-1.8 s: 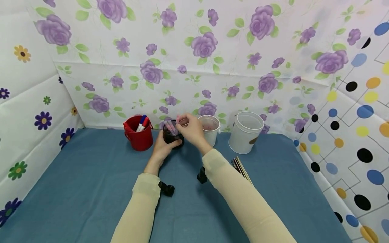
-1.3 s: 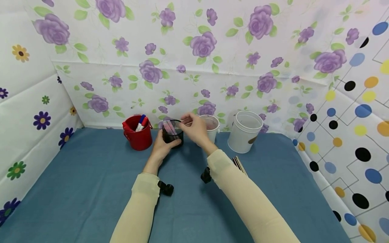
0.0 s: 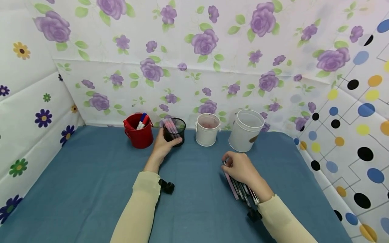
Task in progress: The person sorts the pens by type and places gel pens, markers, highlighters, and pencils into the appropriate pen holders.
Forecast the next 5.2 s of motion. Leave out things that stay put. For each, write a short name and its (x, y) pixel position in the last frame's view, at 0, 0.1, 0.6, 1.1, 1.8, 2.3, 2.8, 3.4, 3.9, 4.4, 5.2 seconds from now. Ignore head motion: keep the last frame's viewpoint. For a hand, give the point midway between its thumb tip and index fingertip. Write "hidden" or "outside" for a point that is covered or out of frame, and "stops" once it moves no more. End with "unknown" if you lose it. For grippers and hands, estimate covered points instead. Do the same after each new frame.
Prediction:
pink highlighter: (232, 186) (232, 186) (231, 184) (227, 184) (222, 183) (213, 168) (201, 142) (188, 121) (181, 118) (181, 121) (173, 128)
right hand: (219, 163) (221, 165) (224, 175) (221, 178) (215, 177) (208, 164) (198, 137) (187, 117) (180, 112) (180, 116) (177, 120)

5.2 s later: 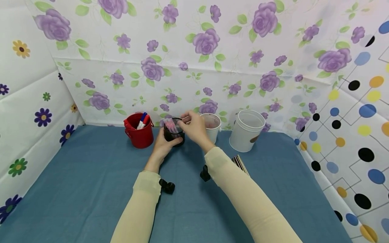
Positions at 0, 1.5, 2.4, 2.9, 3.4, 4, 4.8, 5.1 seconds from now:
left hand: (173, 131) (170, 127) (181, 117) (196, 124) (201, 128) (202, 126) (205, 130) (205, 130)
right hand: (178, 120) (222, 138) (236, 148) (234, 153) (232, 156) (231, 157) (232, 158) (231, 162)

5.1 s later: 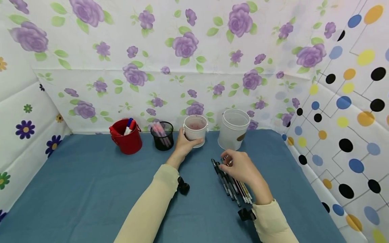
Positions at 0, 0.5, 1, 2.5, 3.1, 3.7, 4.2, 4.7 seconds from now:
black gel pen: (220, 178) (219, 173) (217, 170) (213, 139) (207, 110) (200, 115) (199, 117) (198, 118)
right hand: (217, 161) (214, 170) (215, 172) (211, 139) (205, 111) (198, 117) (197, 118) (197, 121)

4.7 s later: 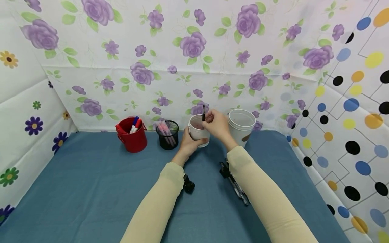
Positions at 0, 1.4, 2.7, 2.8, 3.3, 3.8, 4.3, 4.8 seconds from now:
black gel pen: (231, 180) (231, 180) (226, 179) (224, 178) (219, 177) (219, 166) (216, 145) (214, 114)
right hand: (202, 120) (219, 153) (223, 177) (222, 178) (218, 176) (216, 165) (213, 144) (210, 116)

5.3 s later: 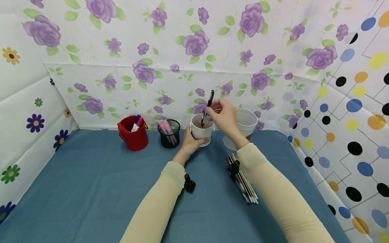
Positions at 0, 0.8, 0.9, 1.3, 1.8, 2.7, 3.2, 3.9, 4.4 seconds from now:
black gel pen: (208, 107) (204, 114) (204, 115) (202, 116) (201, 117) (196, 121) stops
right hand: (206, 108) (202, 118) (202, 118) (200, 120) (200, 121) (212, 135) (227, 166) (230, 177) (228, 180)

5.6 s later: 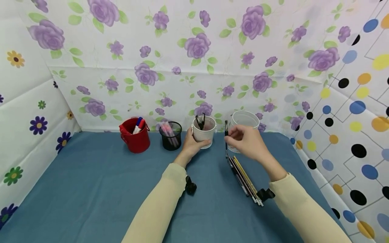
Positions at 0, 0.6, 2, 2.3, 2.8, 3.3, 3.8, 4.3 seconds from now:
black gel pen: (226, 138) (221, 110) (206, 118) (204, 119) (202, 121) stops
right hand: (223, 137) (219, 109) (204, 119) (203, 121) (201, 123) (206, 121) (222, 148) (229, 165)

